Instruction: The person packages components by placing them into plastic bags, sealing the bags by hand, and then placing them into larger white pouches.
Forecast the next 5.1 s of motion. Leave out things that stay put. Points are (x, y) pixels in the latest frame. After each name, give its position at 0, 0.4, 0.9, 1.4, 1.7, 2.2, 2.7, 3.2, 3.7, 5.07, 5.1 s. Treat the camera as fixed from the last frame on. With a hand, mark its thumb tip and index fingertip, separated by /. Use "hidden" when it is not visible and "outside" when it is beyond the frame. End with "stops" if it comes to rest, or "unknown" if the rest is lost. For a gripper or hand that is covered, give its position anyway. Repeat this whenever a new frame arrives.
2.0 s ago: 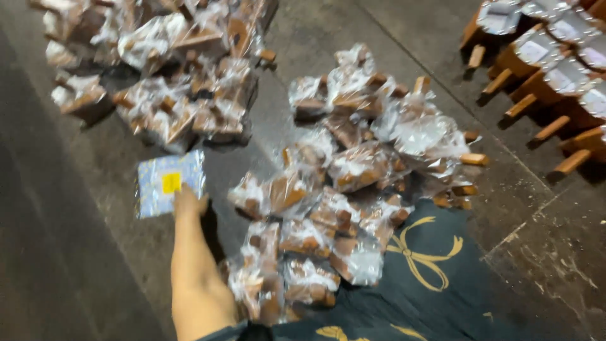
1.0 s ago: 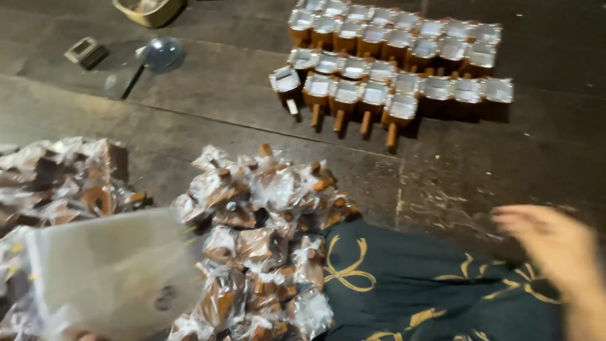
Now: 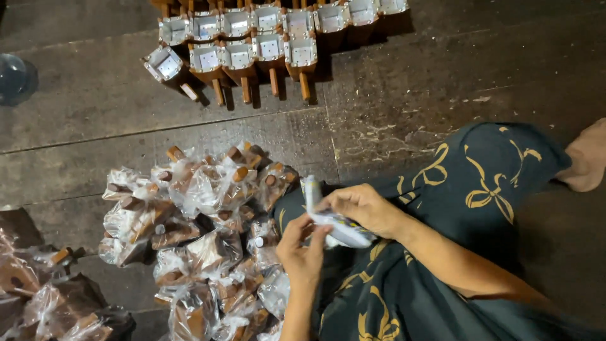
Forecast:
pack of plastic bags: (333, 223) (335, 214) (383, 56) (332, 27) (393, 116) (419, 131) (417, 134) (411, 133) (407, 110) (379, 131) (381, 129)
left hand: (325, 224)/(316, 214) (324, 219)/(326, 222) (320, 148)/(319, 147) (322, 120)/(319, 124) (345, 152)/(342, 157) (382, 157)/(376, 158) (380, 157)/(373, 152) (376, 161)/(366, 153) (382, 158)/(371, 130) (376, 177)/(350, 150) (376, 177)/(349, 150)
right hand: (332, 207)/(320, 209) (328, 225)/(328, 213) (404, 136)/(404, 137) (360, 96)/(355, 96) (373, 132)/(374, 129) (377, 145)/(379, 145) (376, 150)/(377, 150) (374, 155)/(375, 150) (391, 128)/(393, 131) (364, 129)/(366, 130) (366, 124)/(369, 125)

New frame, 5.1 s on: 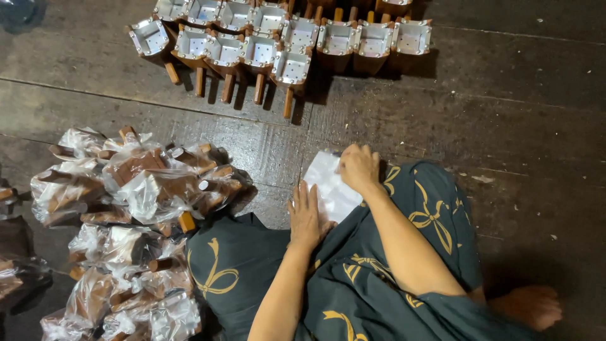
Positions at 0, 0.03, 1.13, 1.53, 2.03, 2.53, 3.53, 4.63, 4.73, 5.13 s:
pack of plastic bags: (331, 187) (333, 185) (317, 187) (328, 179) stops
clear plastic bag: hidden hidden (354, 168) (352, 186) (329, 204) (291, 205) (289, 208) (305, 138) (315, 151) (309, 187)
left hand: (333, 224)/(314, 187) (332, 225)/(314, 187) (350, 224)/(333, 172) (301, 200)/(307, 203) (288, 222)/(290, 215) (300, 206)/(292, 208) (271, 211)/(270, 209) (254, 189)/(247, 199) (274, 205)/(276, 203) (295, 228)/(296, 227)
right hand: (341, 169)/(342, 171) (344, 165)/(346, 167) (379, 152)/(377, 152) (393, 148)/(395, 142) (378, 160)/(383, 157) (312, 207)/(313, 192) (314, 199)/(316, 203) (361, 172)/(358, 163) (353, 162)/(349, 154) (421, 69)/(416, 48)

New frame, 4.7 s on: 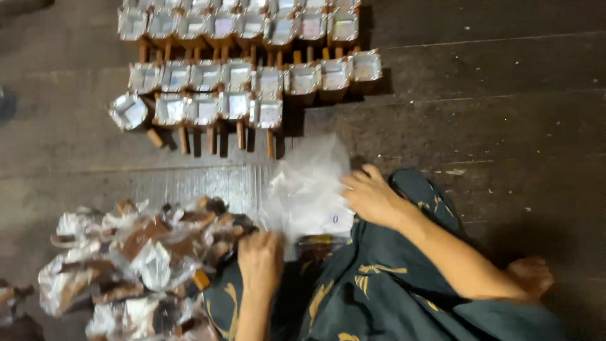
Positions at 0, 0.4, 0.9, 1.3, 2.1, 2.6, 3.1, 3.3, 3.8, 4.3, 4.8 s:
clear plastic bag: (305, 188) (307, 218) (303, 220) (301, 220) (271, 227) (256, 244) (259, 252) (277, 245) (278, 243) (279, 234) (280, 238)
wooden leg with metal bracket: (365, 69) (361, 68) (368, 125) (364, 143) (328, 206) (274, 255) (268, 249) (282, 239) (283, 244) (286, 238) (273, 240)
left hand: (279, 244)/(281, 242) (302, 259)/(303, 258) (295, 248)/(284, 255) (278, 249)/(283, 253) (275, 254)/(267, 244) (252, 281)/(242, 270) (304, 272)/(310, 265) (314, 285)/(311, 274) (269, 272)/(282, 275) (295, 247)/(280, 242) (278, 245)/(271, 249)
right hand: (341, 189)/(335, 182) (378, 90)/(370, 74) (369, 141)/(368, 140) (392, 129)/(372, 113) (364, 206)/(358, 206) (305, 232)/(299, 227) (303, 243)/(304, 235) (317, 233)/(317, 223) (299, 246)/(298, 243) (303, 239)/(315, 228) (330, 237)/(339, 244)

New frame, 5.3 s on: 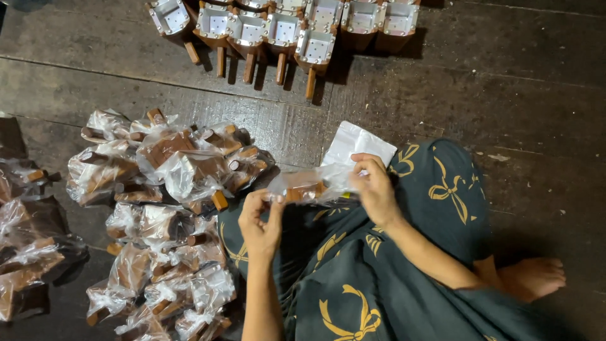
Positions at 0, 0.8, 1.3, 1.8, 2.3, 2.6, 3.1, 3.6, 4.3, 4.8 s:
clear plastic bag: (311, 185) (301, 187) stops
left hand: (279, 195)/(275, 201) (272, 183)/(275, 180) (278, 172)/(273, 164) (295, 176)/(280, 155) (284, 175)/(277, 166) (286, 178)/(285, 163) (268, 181)/(270, 177) (268, 176)/(273, 177) (284, 168)/(277, 147) (284, 168)/(279, 157)
right hand: (348, 178)/(353, 177) (321, 158)/(323, 159) (309, 159)/(306, 158) (285, 158)/(287, 162) (298, 182)/(293, 178) (297, 181)/(290, 173) (323, 168)/(319, 168) (314, 157)/(313, 156) (285, 168)/(283, 165) (298, 168)/(291, 172)

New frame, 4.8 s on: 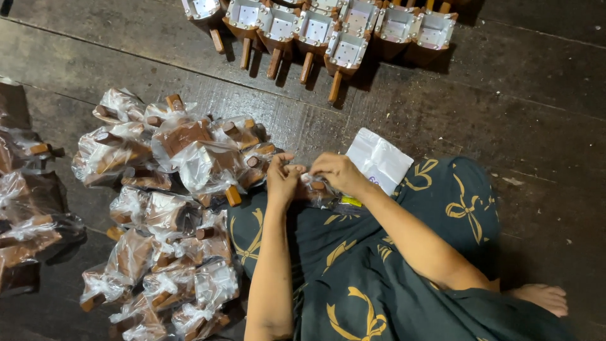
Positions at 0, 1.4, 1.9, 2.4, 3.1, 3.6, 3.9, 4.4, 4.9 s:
pack of plastic bags: (376, 166) (376, 166) (376, 166) (376, 166) (368, 169) (362, 171) (359, 173) (361, 173) (363, 171)
clear plastic bag: (315, 188) (311, 184) (310, 184) (311, 184) (312, 191) (134, 217) (156, 185) (159, 197) (159, 197)
wooden leg with metal bracket: (316, 189) (312, 187) (311, 187) (311, 186) (312, 193) (131, 221) (156, 187) (157, 198) (157, 198)
left hand: (299, 170)/(295, 158) (293, 170)/(288, 164) (290, 170)/(285, 153) (291, 170)/(291, 171) (312, 194)/(308, 182) (103, 224)/(91, 232) (126, 189)/(115, 196) (235, 187)/(220, 187) (355, 203)/(354, 189)
right hand: (315, 172)/(309, 175) (312, 171)/(307, 172) (307, 168)/(309, 167) (313, 171)/(316, 170) (369, 162)/(370, 153) (370, 164)/(372, 153) (372, 165)/(382, 145) (381, 161)/(385, 160) (389, 155)/(393, 151)

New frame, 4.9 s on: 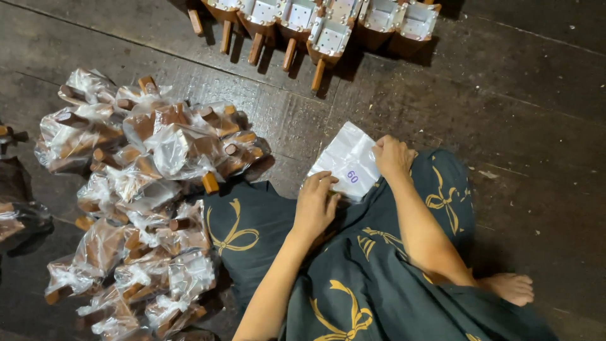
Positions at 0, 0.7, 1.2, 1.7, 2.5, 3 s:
clear plastic bag: hidden hidden (363, 184) (408, 170) (353, 178) (346, 178)
left hand: (337, 196)/(336, 182) (323, 202)/(322, 190) (363, 191)/(366, 150) (367, 226)/(369, 172) (266, 196)/(325, 173) (317, 179)/(316, 184)
right hand: (373, 149)/(377, 145) (377, 150)/(377, 143) (377, 187)/(369, 191) (461, 154)/(458, 163) (429, 134)/(422, 129) (397, 143)/(404, 133)

